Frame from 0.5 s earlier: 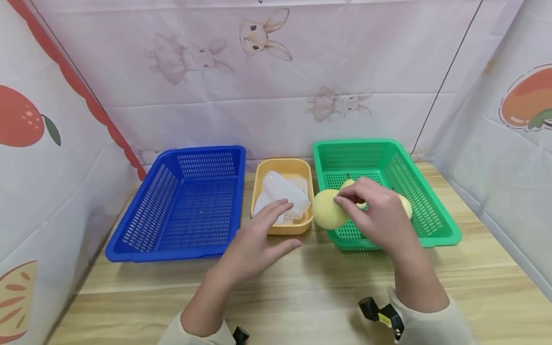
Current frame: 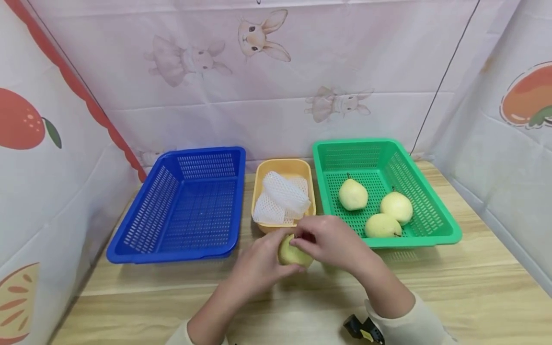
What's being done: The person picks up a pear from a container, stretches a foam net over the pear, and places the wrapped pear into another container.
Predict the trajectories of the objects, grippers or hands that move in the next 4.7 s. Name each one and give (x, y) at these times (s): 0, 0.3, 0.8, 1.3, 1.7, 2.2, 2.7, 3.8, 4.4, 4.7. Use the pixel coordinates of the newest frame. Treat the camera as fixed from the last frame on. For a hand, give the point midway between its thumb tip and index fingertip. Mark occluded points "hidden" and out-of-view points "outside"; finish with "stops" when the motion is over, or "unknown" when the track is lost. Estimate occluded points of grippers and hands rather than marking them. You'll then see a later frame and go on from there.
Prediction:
yellow pear: (295, 251) (293, 271) (290, 273) (290, 274) (291, 273) (288, 269) (288, 269) (283, 270) stops
white foam net: (285, 192) (285, 192) (285, 192) (285, 192) (285, 192) (285, 192) (290, 188) (281, 228) (287, 228) (290, 227)
left hand: (298, 248) (292, 269) (291, 271) (290, 272) (291, 269) (287, 266) (286, 263) (272, 228) (273, 231) (274, 233)
right hand: (290, 242) (287, 262) (280, 268) (289, 263) (293, 257) (278, 228) (278, 215) (288, 220) (286, 233) (286, 231)

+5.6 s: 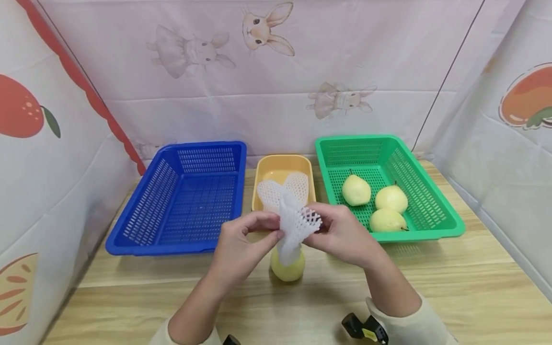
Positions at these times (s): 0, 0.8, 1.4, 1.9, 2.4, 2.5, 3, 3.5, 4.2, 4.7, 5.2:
yellow pear: (287, 264) (287, 264) (287, 264) (287, 264) (287, 264) (287, 264) (288, 264) (292, 245) (286, 212) (279, 216) (278, 213)
white foam net: (295, 226) (288, 235) (286, 242) (291, 244) (289, 248) (289, 249) (287, 254) (293, 234) (282, 197) (274, 205) (274, 202)
left hand: (278, 228) (272, 233) (276, 243) (281, 254) (281, 260) (280, 261) (277, 268) (281, 240) (272, 207) (266, 208) (263, 203)
right hand: (293, 230) (294, 236) (283, 243) (289, 253) (293, 257) (294, 259) (296, 266) (297, 249) (289, 211) (279, 224) (276, 222)

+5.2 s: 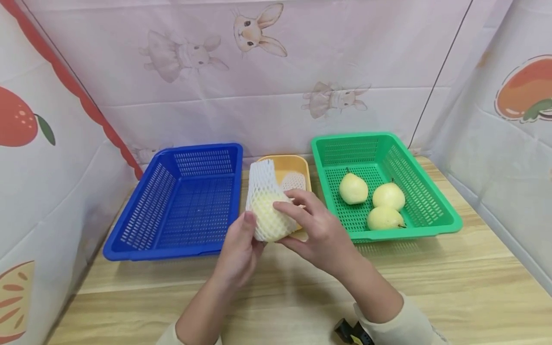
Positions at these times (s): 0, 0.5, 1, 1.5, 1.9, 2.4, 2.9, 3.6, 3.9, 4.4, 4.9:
yellow pear: (271, 214) (272, 206) (276, 204) (264, 204) (260, 207) (186, 199) (204, 226) (201, 233) stops
yellow pear: (385, 218) (385, 218) (385, 218) (385, 218) (385, 218) (385, 218) (385, 218) (385, 217) (375, 216) (355, 213) (352, 213)
white foam net: (268, 203) (269, 200) (274, 203) (264, 202) (262, 203) (189, 196) (207, 225) (201, 232) stops
left hand: (258, 204) (259, 204) (265, 207) (258, 202) (254, 204) (183, 199) (200, 223) (193, 207) (202, 200) (272, 227) (289, 239)
right hand: (271, 223) (275, 216) (284, 217) (278, 217) (277, 223) (319, 188) (358, 183) (379, 209) (370, 214) (354, 208) (354, 198)

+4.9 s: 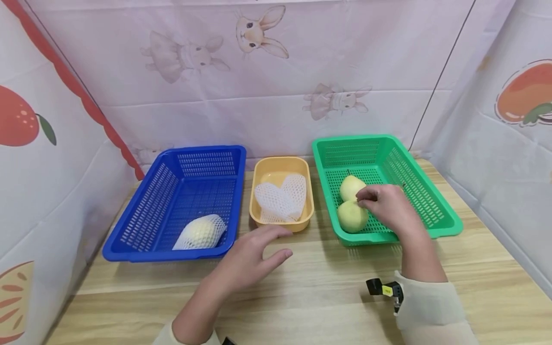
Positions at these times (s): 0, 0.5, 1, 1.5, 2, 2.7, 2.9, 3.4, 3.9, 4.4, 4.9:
yellow pear: (353, 216) (348, 201) (301, 254) (295, 262) (292, 268) (287, 266) stops
white foam net: (273, 199) (273, 199) (273, 199) (273, 199) (273, 199) (273, 199) (274, 201) (281, 200) (287, 195) (282, 218) (281, 237)
left hand: (289, 241) (295, 239) (301, 246) (298, 258) (290, 263) (285, 261) (285, 261) (286, 261) (283, 254) (264, 229) (269, 241)
right hand: (354, 200) (354, 192) (296, 239) (285, 250) (290, 263) (293, 222) (293, 222) (300, 200) (300, 201) (294, 220) (289, 227)

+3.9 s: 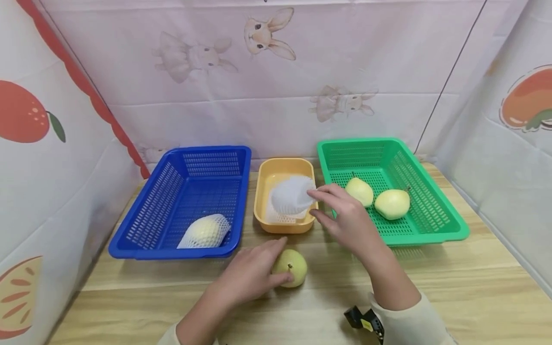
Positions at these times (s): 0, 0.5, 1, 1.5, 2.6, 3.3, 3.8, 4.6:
yellow pear: (290, 268) (290, 267) (290, 267) (290, 267) (290, 267) (289, 267) (288, 260) (286, 226)
white foam net: (292, 196) (289, 218) (287, 238) (291, 246) (291, 261) (289, 263) (289, 256) (283, 219)
left hand: (287, 254) (269, 229) (275, 242) (283, 246) (285, 263) (281, 272) (282, 261) (276, 222)
right hand: (305, 202) (300, 221) (295, 228) (292, 239) (289, 262) (292, 266) (290, 262) (290, 216)

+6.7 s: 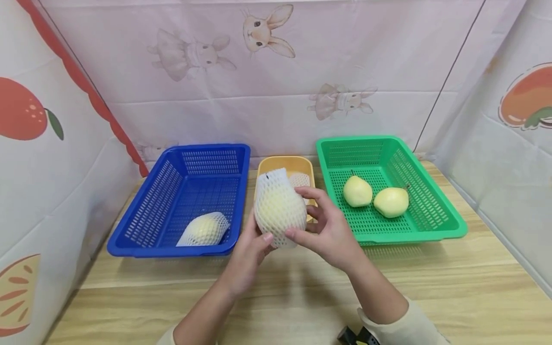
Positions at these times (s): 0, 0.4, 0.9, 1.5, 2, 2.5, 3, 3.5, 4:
yellow pear: (279, 209) (268, 212) (198, 190) (169, 211) (170, 224) (174, 227) (162, 230) stops
yellow pear: (391, 201) (391, 201) (391, 201) (391, 201) (391, 201) (391, 200) (381, 210) (375, 215) (355, 195)
white foam net: (279, 207) (268, 209) (201, 186) (172, 209) (174, 224) (177, 226) (163, 230) stops
left hand: (264, 210) (258, 207) (199, 187) (166, 209) (169, 219) (175, 212) (215, 206) (254, 224) (274, 232)
right hand: (285, 212) (280, 225) (279, 221) (363, 176) (386, 178) (383, 192) (379, 202) (368, 211) (352, 198)

